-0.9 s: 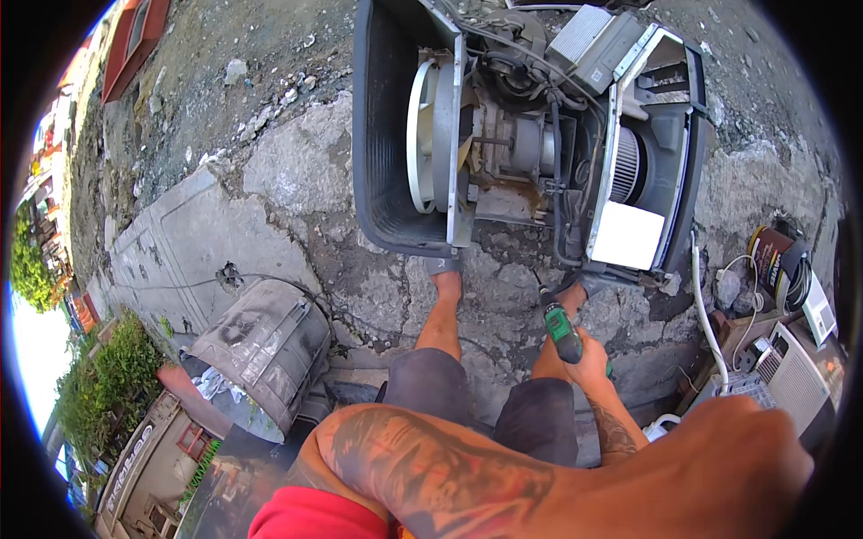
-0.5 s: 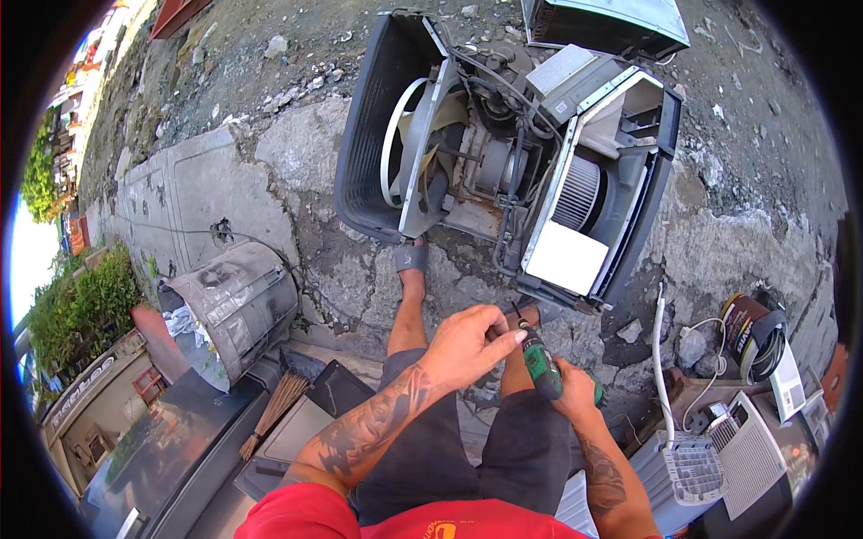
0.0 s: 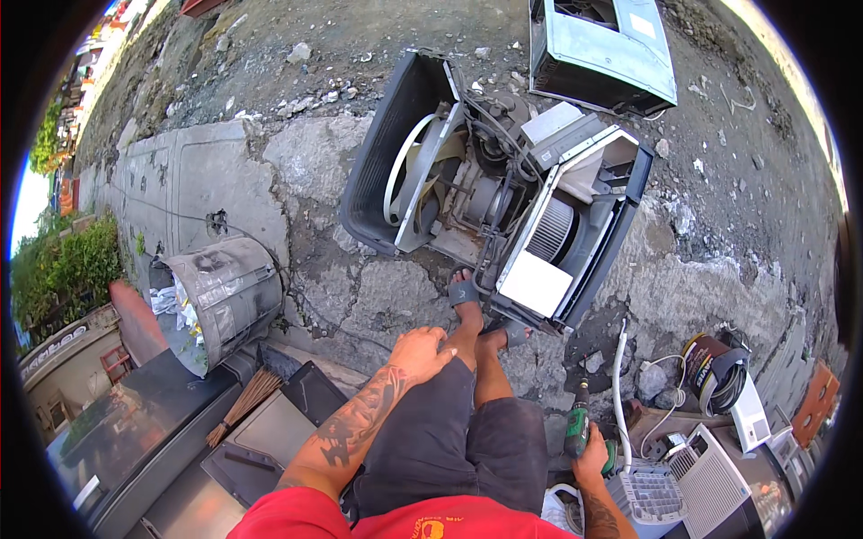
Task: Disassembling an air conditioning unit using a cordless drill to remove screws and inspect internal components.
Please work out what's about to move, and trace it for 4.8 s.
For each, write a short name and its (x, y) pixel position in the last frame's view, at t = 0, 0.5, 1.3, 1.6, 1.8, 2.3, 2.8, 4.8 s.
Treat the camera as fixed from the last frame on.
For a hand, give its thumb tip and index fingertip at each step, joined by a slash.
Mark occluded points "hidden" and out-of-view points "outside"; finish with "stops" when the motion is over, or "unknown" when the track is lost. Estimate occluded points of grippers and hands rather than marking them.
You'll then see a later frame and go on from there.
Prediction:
green and black cordless drill: (577, 430) (583, 363) (550, 318) (551, 315) (551, 315) (551, 315) (551, 315) hidden
left hand: (452, 352)/(440, 337) (408, 330)/(401, 333) (468, 287)/(466, 287) (493, 278)/(489, 276) (499, 237)/(496, 234) (534, 208)/(532, 206) (499, 217)/(484, 196) (619, 366)/(623, 357)
right hand: (574, 441)/(590, 422) (604, 381)/(611, 339) (564, 300)/(545, 294) (587, 304)/(570, 290) (642, 303)/(638, 288) (633, 447)/(632, 441) (598, 452)/(602, 449) (479, 494)/(474, 486)

